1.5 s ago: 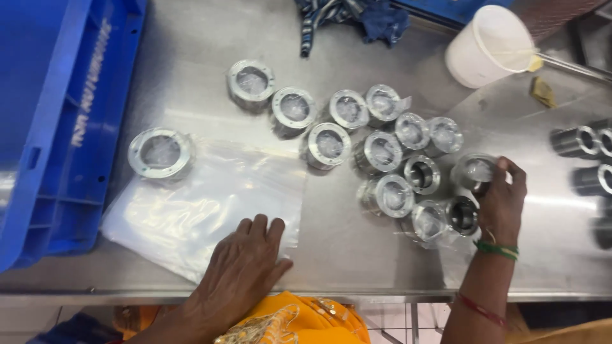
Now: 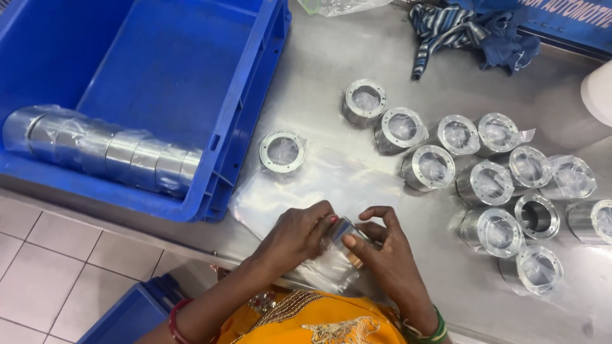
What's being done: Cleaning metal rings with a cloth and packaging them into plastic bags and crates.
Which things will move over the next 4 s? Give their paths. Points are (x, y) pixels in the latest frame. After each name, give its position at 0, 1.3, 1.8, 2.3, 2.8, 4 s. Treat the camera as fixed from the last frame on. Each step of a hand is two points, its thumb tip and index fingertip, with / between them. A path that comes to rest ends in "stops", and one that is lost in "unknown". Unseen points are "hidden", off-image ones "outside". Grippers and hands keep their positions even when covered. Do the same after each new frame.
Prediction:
metal ring: (344, 237) (416, 248) outside (608, 276) stops
metal ring: (535, 217) (535, 217) (535, 217) (549, 220) (556, 210) (365, 233)
left hand: (336, 219)/(330, 225) (417, 275)/(403, 247) (359, 269)/(365, 238) (364, 254)/(351, 244) (366, 229)/(359, 226) (374, 256)/(376, 231)
right hand: (350, 240)/(367, 218) (397, 264)/(421, 233) outside (521, 216)/(553, 197) (577, 208)/(573, 200) (378, 255)/(375, 237)

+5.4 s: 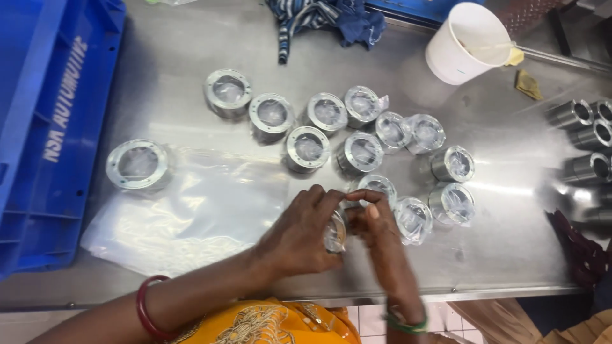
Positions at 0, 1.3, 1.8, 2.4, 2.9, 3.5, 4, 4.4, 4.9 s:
metal ring: (452, 204) (415, 206) hidden hidden outside outside stops
metal ring: (335, 231) (374, 218) hidden hidden outside outside stops
metal ring: (375, 189) hidden hidden (88, 149) outside outside stops
metal ring: (411, 220) hidden hidden (100, 153) outside outside stops
metal ring: (325, 114) (325, 114) (325, 114) (325, 114) (325, 114) (325, 114) (325, 114) (325, 114) (308, 132)
metal ring: (307, 149) (307, 149) (307, 149) (307, 149) (307, 149) (307, 149) (295, 167) (297, 184) (326, 198)
metal ring: (361, 154) (361, 154) (361, 154) (361, 154) (361, 154) (361, 154) (331, 199) (363, 148) (333, 222)
metal ring: (392, 131) (392, 131) (392, 131) (392, 131) (392, 131) (392, 131) (392, 131) (376, 130) (347, 217)
left hand: (341, 256)/(347, 190) (368, 246)/(389, 209) unknown
right hand: (369, 203)/(359, 194) (404, 223)/(406, 189) unknown

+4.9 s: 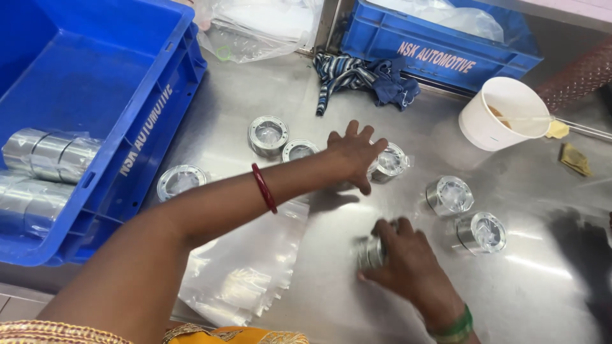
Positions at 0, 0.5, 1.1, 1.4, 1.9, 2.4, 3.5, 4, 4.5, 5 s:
metal ring: (268, 136) (268, 136) (268, 136) (268, 136) (268, 136) (268, 136) (268, 136) (285, 129) (319, 155) (305, 154)
metal ring: (299, 153) (299, 153) (299, 153) hidden hidden hidden (304, 167) (318, 164) (335, 161) (308, 159)
metal ring: (352, 164) (379, 237) (208, 201) (111, 181) outside (6, 139) outside stops
metal ring: (390, 162) (390, 162) (390, 162) (390, 162) (390, 162) (390, 162) (435, 183) (392, 197) (355, 166) (322, 160)
metal ring: (363, 228) (396, 247) (324, 222) (74, 96) outside outside stops
metal ring: (368, 252) (414, 256) (327, 228) (61, 97) outside outside stops
metal ring: (382, 248) (433, 264) (329, 234) (49, 98) outside (0, 142) stops
metal ring: (449, 196) (449, 196) (449, 196) (449, 196) (449, 196) (449, 196) (450, 175) (403, 189) (372, 171) (327, 165)
left hand: (365, 190)/(382, 142) (381, 268)/(392, 219) (287, 218)/(313, 184) (40, 90)/(56, 39) outside outside/(21, 115) (315, 178)/(325, 145) (284, 151)/(296, 110) (322, 188)/(339, 148) (290, 173)/(316, 129)
right hand: (365, 274)/(377, 230) (400, 282)/(414, 235) (318, 255)/(328, 193) (93, 140)/(62, 51) outside (174, 115)/(163, 90) (427, 191)/(442, 165) (387, 209)/(397, 180) (345, 188)/(356, 150) (312, 186)/(317, 131)

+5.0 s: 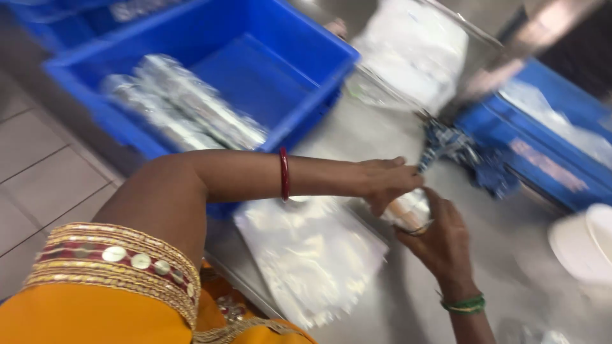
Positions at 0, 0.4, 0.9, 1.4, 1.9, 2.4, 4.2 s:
metal ring: (398, 201) (294, 66) (252, 108) (261, 109) (257, 117) (253, 124) (229, 115)
metal ring: (404, 207) (302, 73) (263, 116) (269, 116) (271, 115) (263, 125) (246, 126)
metal ring: (411, 213) (313, 80) (274, 126) (275, 126) (279, 125) (277, 130) (261, 137)
metal ring: (418, 220) (317, 85) (280, 129) hidden hidden hidden (276, 147)
left hand: (375, 210)/(416, 183) (272, 77)/(310, 28) (242, 118)/(276, 95) (249, 129)/(283, 104) (261, 130)/(289, 105) (278, 105)/(275, 99) (215, 70)/(211, 91)
right hand: (393, 231)/(422, 187) (293, 105)/(308, 36) (259, 90)/(272, 94) (266, 109)/(261, 103) (256, 124)/(257, 100) (248, 122)/(257, 133) (518, 278)/(542, 275)

